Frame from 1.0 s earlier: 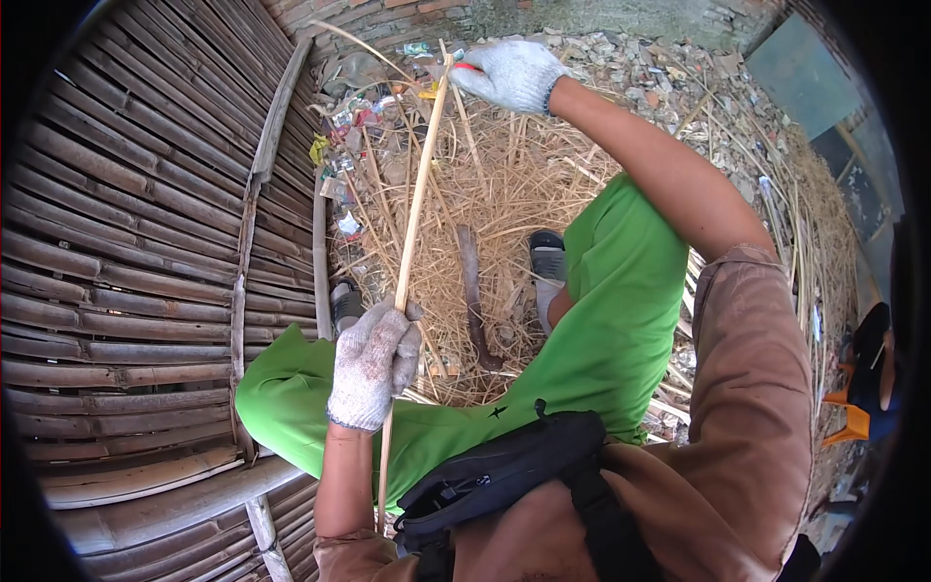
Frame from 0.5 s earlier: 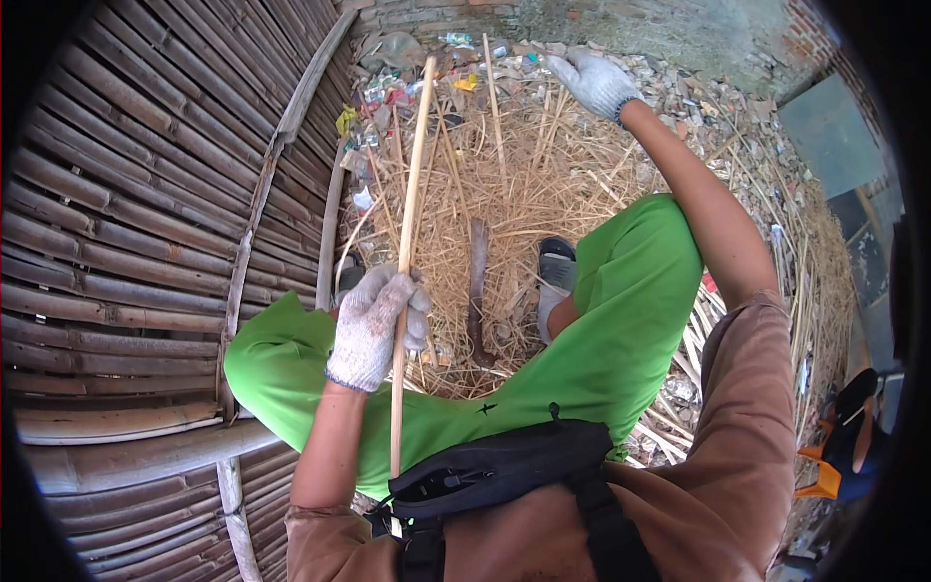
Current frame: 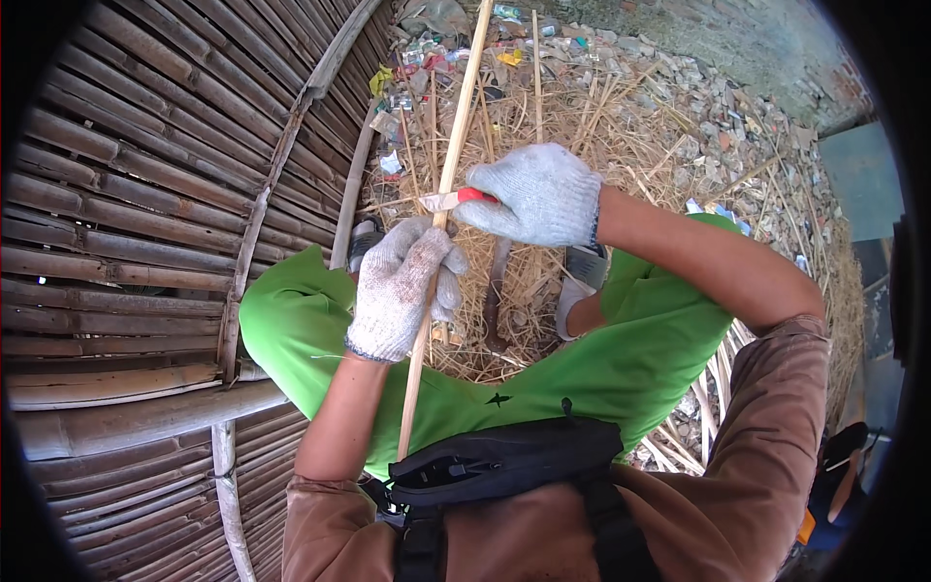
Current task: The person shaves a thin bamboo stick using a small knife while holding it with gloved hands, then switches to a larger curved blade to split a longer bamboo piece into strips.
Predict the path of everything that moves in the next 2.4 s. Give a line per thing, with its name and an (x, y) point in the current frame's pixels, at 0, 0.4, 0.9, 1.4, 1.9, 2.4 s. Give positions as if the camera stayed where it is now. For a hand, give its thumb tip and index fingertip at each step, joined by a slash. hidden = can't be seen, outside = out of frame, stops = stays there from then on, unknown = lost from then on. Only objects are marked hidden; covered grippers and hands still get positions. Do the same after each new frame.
thin bamboo stick: (442, 204) (444, 207) (456, 219) (456, 211) (480, 225) (482, 229)
small red-handled knife: (458, 198) (468, 166) (482, 192) (493, 149) (553, 69) (568, 53)
left hand: (438, 233)/(450, 234) (446, 241)/(454, 261) (453, 255)/(457, 275) (452, 258)/(461, 269) (459, 289)/(464, 296) (461, 290)/(468, 295)
right hand: (468, 219)/(490, 199) (473, 182)/(505, 168) (488, 208)/(516, 197) (497, 164)/(529, 158) (545, 81)/(568, 91) (559, 58)/(580, 71)

